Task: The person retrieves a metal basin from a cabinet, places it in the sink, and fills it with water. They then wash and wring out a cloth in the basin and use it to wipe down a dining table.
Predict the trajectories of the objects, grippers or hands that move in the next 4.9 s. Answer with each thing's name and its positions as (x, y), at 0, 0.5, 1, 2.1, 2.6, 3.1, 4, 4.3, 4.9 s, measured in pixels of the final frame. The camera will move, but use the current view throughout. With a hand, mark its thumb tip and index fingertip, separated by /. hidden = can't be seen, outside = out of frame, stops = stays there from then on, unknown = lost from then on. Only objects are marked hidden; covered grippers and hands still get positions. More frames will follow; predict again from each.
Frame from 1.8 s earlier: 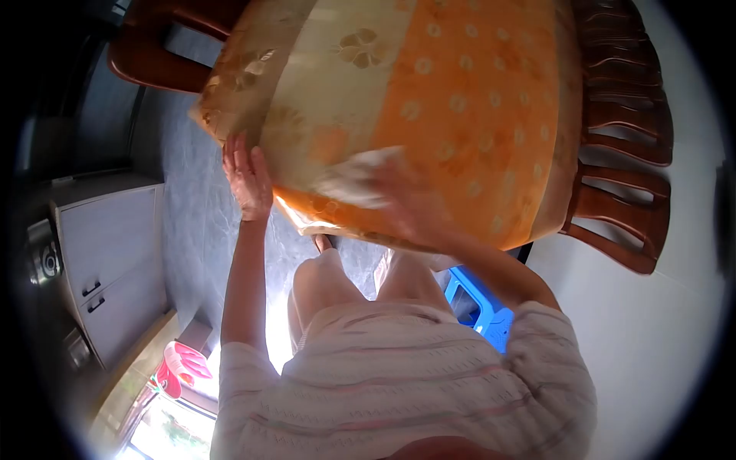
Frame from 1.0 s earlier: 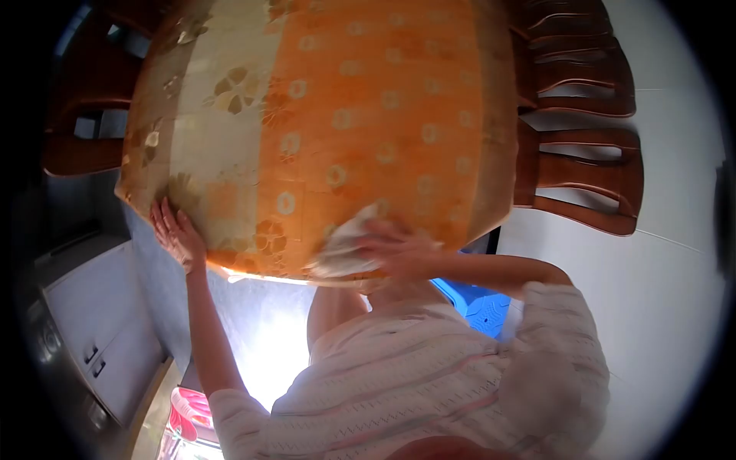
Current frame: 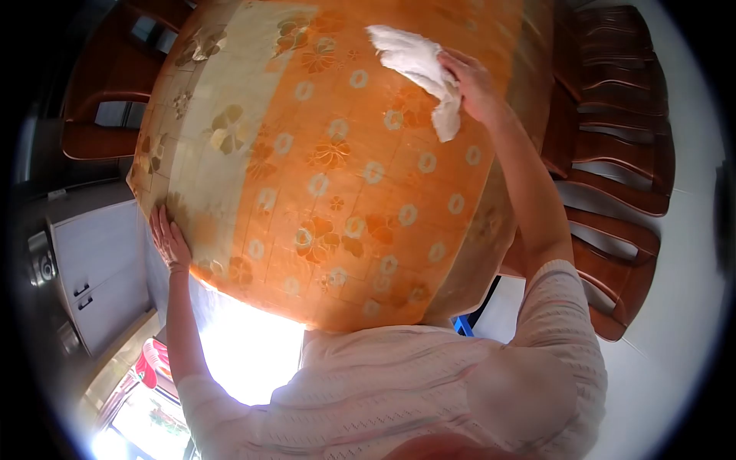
white cloth: (421, 67) (379, 103) (508, 76) (514, 26) (262, 194) outside (144, 219) (230, 229) (364, 218)
left hand: (172, 222)/(162, 205) (172, 221)/(162, 203) (171, 223)/(161, 207) (172, 221)/(161, 205) (173, 220)/(164, 203) (170, 224)/(158, 207) (145, 271)/(132, 261) (137, 343)/(128, 331) outside/(192, 435)
right hand: (440, 58)/(428, 54) (386, 130)/(374, 99) (501, 84)/(506, 72) (498, 29)/(502, 24) (288, 189)/(281, 182) (260, 21)/(272, 22) (156, 232)/(152, 229) (235, 239)/(234, 234) (368, 227)/(365, 218)

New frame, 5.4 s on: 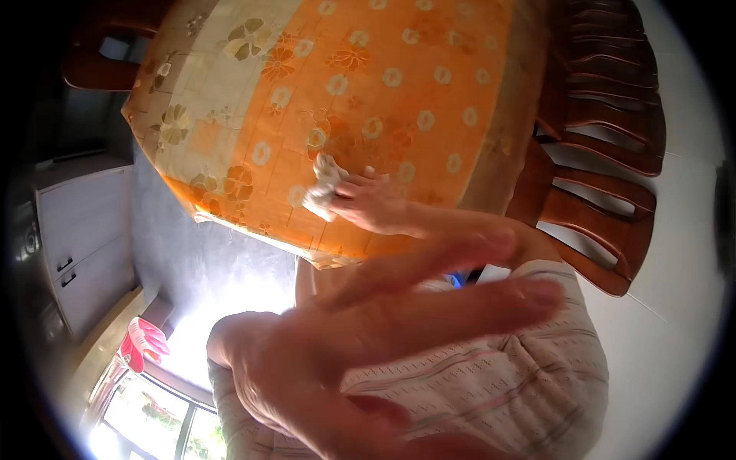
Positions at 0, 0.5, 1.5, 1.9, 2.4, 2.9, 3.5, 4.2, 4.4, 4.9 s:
white cloth: (325, 187) (375, 17) (467, 221) (399, 140) (525, 55) (489, 60) (429, 137) (226, 68) (250, 55) (415, 15)
left hand: (408, 376)/(486, 379) (204, 223)/(197, 205) (220, 186)/(213, 168) (220, 187)/(215, 169) (220, 187)/(215, 167) (220, 187)/(213, 168) (219, 190)/(211, 171) (137, 202)/(128, 180) (141, 193)/(135, 173) (174, 150)/(170, 131)
right hand: (343, 187)/(337, 178) (382, 36)/(380, 43) (467, 233)/(467, 232) (401, 167)/(403, 164) (506, 61)/(505, 63) (484, 80)/(489, 81) (431, 163)/(432, 163) (220, 56)/(224, 50) (260, 37)/(269, 20) (411, 32)/(405, 19)

